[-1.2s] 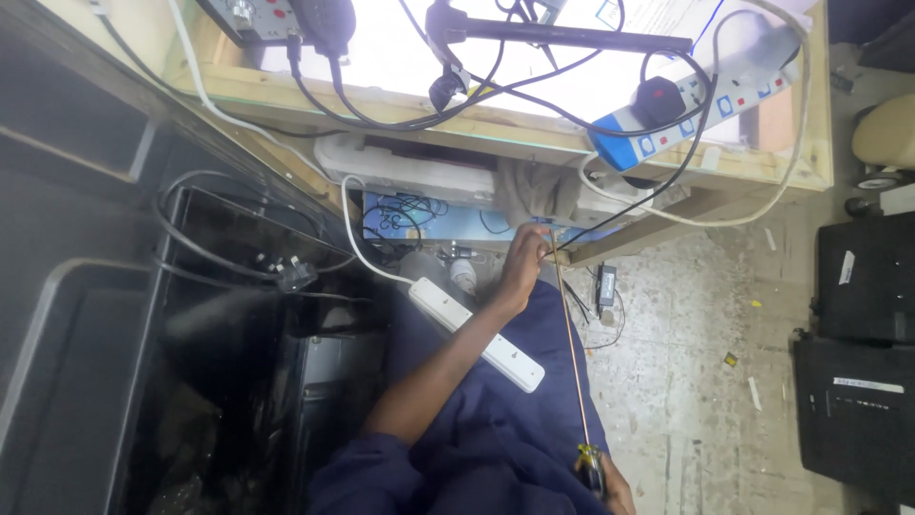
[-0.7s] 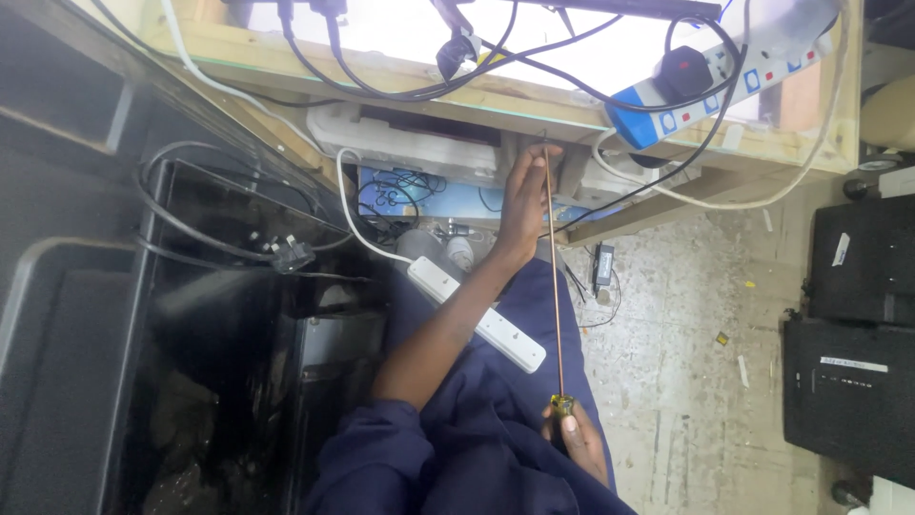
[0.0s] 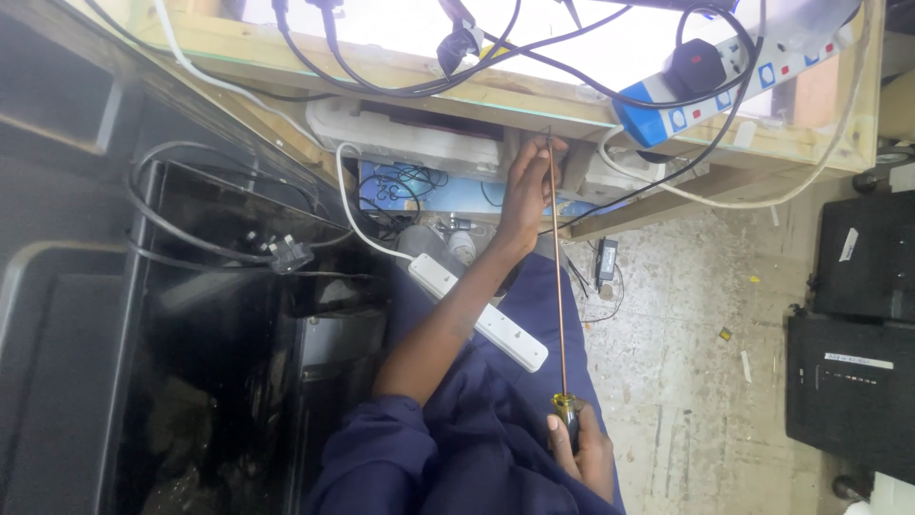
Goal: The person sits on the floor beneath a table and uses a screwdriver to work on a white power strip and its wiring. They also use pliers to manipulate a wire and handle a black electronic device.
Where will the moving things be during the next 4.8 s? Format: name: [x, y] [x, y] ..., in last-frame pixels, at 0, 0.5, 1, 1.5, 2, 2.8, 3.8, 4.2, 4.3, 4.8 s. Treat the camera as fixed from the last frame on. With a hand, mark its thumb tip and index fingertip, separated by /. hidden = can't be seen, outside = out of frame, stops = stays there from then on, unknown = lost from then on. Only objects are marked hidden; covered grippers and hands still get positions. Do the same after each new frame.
long screwdriver with yellow-black handle: [559, 300] [558, 301] [548, 310] [540, 312] [542, 307] [537, 305] [541, 310] [541, 306] stops
left hand: [546, 155]/[564, 148] [545, 155]/[564, 147] [539, 145]/[563, 150] [542, 140]/[557, 152] [544, 139]/[558, 151] [543, 142]/[555, 153] [544, 142]/[556, 156] [545, 142]/[555, 157] [545, 141]/[555, 155] [548, 148]/[562, 168]
right hand: [554, 421]/[556, 409] [551, 422]/[552, 409] [552, 423]/[526, 417] [552, 422]/[519, 425] [554, 407]/[535, 434] [549, 414]/[525, 436] [551, 411]/[519, 429] [548, 427]/[527, 443] [549, 424]/[529, 427] [563, 419]/[542, 449]

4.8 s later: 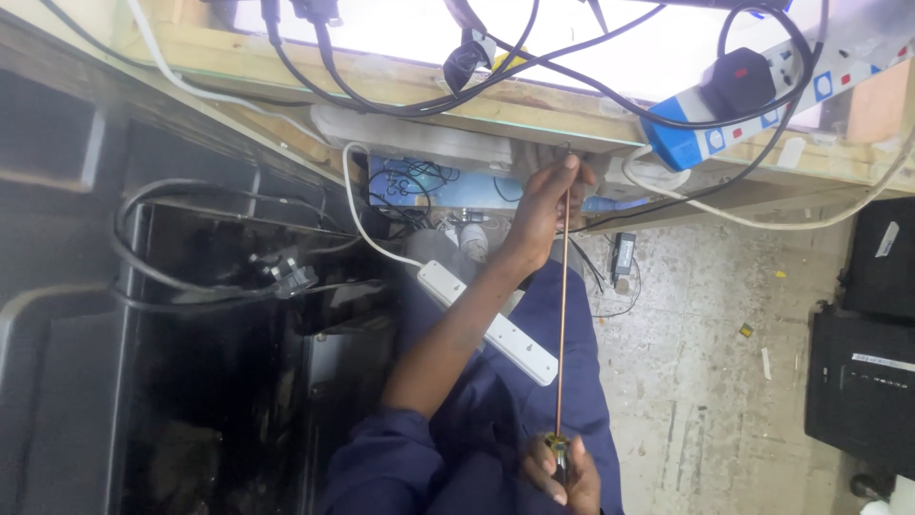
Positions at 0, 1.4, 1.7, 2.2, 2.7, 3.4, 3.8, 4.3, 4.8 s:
long screwdriver with yellow-black handle: [562, 326] [563, 325] [571, 329] [578, 327] [565, 323] [581, 330] [570, 325] stops
left hand: [572, 165]/[587, 186] [572, 173]/[579, 204] [574, 178]/[581, 208] [578, 172]/[584, 204] [578, 173]/[585, 200] [583, 170]/[590, 197] stops
right hand: [579, 444]/[557, 474] [581, 435]/[562, 476] [588, 437]/[555, 438] [580, 442]/[560, 436] [580, 439]/[552, 453] [585, 441]/[568, 434] [585, 431]/[567, 464] [581, 436]/[551, 453] [582, 434]/[551, 440]

